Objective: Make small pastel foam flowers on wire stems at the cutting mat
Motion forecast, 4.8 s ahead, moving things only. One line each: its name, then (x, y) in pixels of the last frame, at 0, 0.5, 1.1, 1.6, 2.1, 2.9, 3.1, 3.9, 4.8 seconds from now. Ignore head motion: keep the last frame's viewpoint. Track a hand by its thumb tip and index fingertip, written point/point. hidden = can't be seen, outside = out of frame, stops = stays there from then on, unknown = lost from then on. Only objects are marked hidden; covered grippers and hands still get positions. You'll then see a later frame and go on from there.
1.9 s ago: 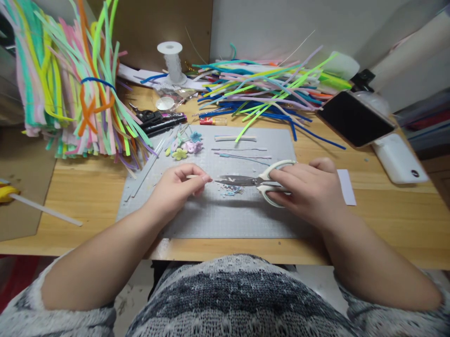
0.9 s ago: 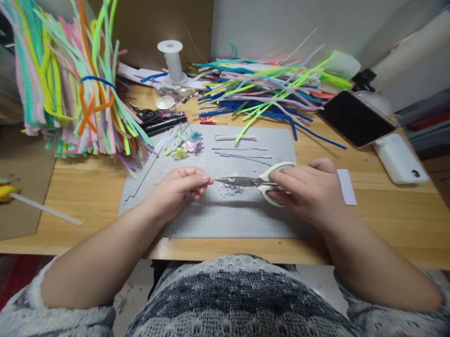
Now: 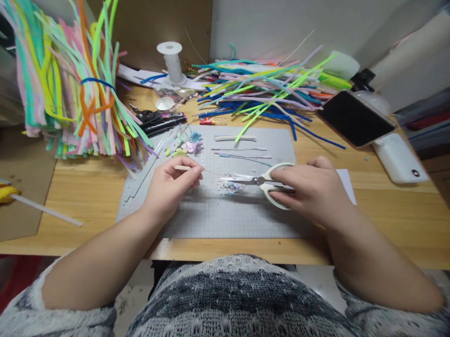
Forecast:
short pale pipe cleaner stem: (190, 168) (201, 173) (202, 172) (204, 173) (205, 173) (206, 174) (206, 174) (205, 173) (203, 170)
left hand: (202, 168)/(199, 171) (211, 171)/(206, 173) (207, 167)/(199, 169) (206, 167)/(202, 172) (201, 170)/(201, 171) (202, 173)/(203, 174) (201, 174)/(202, 174) (203, 173)/(202, 174) (207, 168)/(202, 172)
right hand: (270, 188)/(272, 182) (266, 188)/(268, 182) (265, 188)/(268, 181) (262, 187)/(265, 179) (262, 186)/(264, 177) (260, 184)/(266, 176) (260, 185)/(266, 178) (260, 187)/(265, 183) (267, 185)/(269, 181)

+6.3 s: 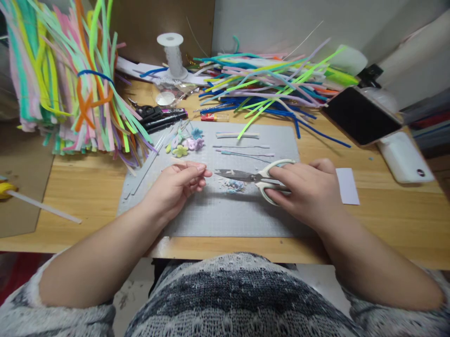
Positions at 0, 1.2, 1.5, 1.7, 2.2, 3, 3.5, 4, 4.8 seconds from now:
white-handled scissors: (256, 177) (256, 177) (256, 177) (255, 176) (255, 178) (266, 172) (259, 176) stops
short pale pipe cleaner stem: (206, 169) (207, 170) (207, 169) (207, 170) (207, 170) (197, 164) stops
right hand: (267, 184)/(271, 179) (267, 183)/(270, 179) (268, 183)/(271, 179) (268, 183)/(271, 180) (264, 185)/(269, 183) (277, 181)/(279, 177) (269, 186)/(270, 179) stops

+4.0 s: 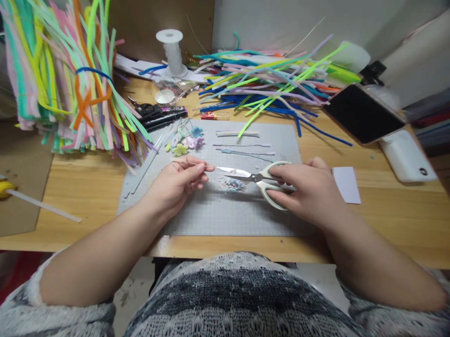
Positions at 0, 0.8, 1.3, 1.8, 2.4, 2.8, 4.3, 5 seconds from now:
white-handled scissors: (256, 177) (259, 176) (256, 174) (253, 175) (253, 176) (265, 169) (267, 170) (258, 173)
right hand: (267, 187)/(269, 180) (269, 187)/(270, 181) (265, 187)/(268, 175) (263, 187)/(265, 179) (264, 188)/(266, 183) (272, 184)/(275, 172) (275, 183)/(278, 173) (267, 184)/(271, 178)

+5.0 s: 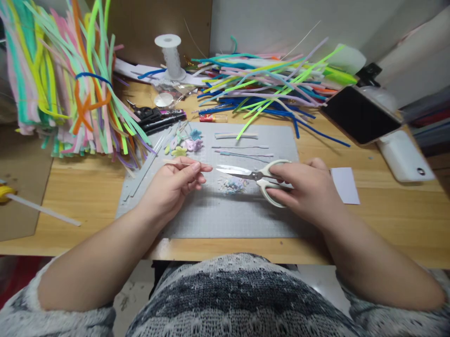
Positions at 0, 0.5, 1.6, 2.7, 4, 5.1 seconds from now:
white-handled scissors: (257, 175) (279, 164) (264, 208) (321, 161) (293, 144) (300, 154)
short pale pipe cleaner stem: (192, 166) (186, 164) (248, 154) (256, 154) (256, 154) hidden
left hand: (204, 164)/(201, 168) (202, 162)/(197, 165) (248, 152)/(243, 145) (270, 181)/(273, 178) (226, 165)/(227, 166) (229, 158)/(231, 144)
right hand: (266, 185)/(270, 180) (287, 176)/(290, 171) (276, 212)/(280, 210) (330, 173)/(325, 171) (281, 161)/(280, 156) (238, 158)/(227, 145)

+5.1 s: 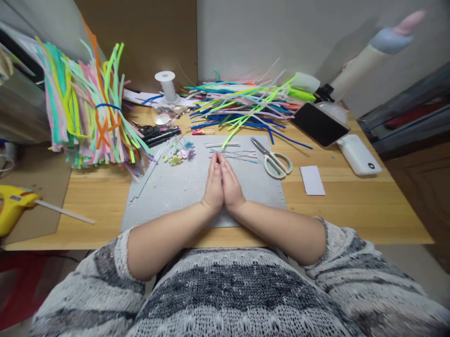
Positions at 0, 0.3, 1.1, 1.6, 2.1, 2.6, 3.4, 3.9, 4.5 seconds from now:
pile of pastel fuzz clippings: (222, 185) (222, 185) (222, 185) (219, 189) (220, 190) (230, 178) (177, 191) (197, 199) (174, 192)
right hand: (220, 162)/(214, 152) (232, 152)/(213, 153) (242, 165)/(225, 166) (226, 177)/(216, 167) (233, 173)/(225, 166) (234, 164)/(232, 156) (221, 196)/(217, 189) (207, 195)/(207, 195) (220, 215)/(220, 213)

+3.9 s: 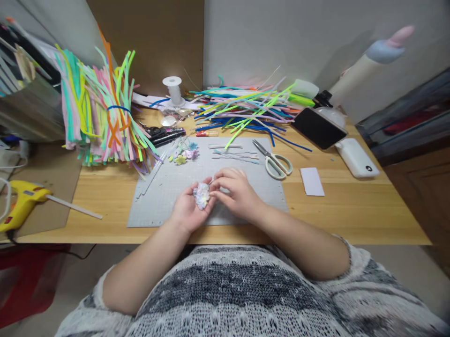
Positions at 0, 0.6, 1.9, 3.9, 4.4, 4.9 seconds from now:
pile of pastel fuzz clippings: (202, 196) (180, 189) (199, 200) hidden hidden hidden
left hand: (200, 184)/(207, 179) (179, 181)/(185, 171) (201, 187)/(206, 184) unknown
right hand: (211, 192)/(210, 192) (223, 213)/(222, 210) (204, 196)/(207, 199) (219, 186)/(215, 177) (204, 161)/(178, 161) (145, 220)/(128, 212)

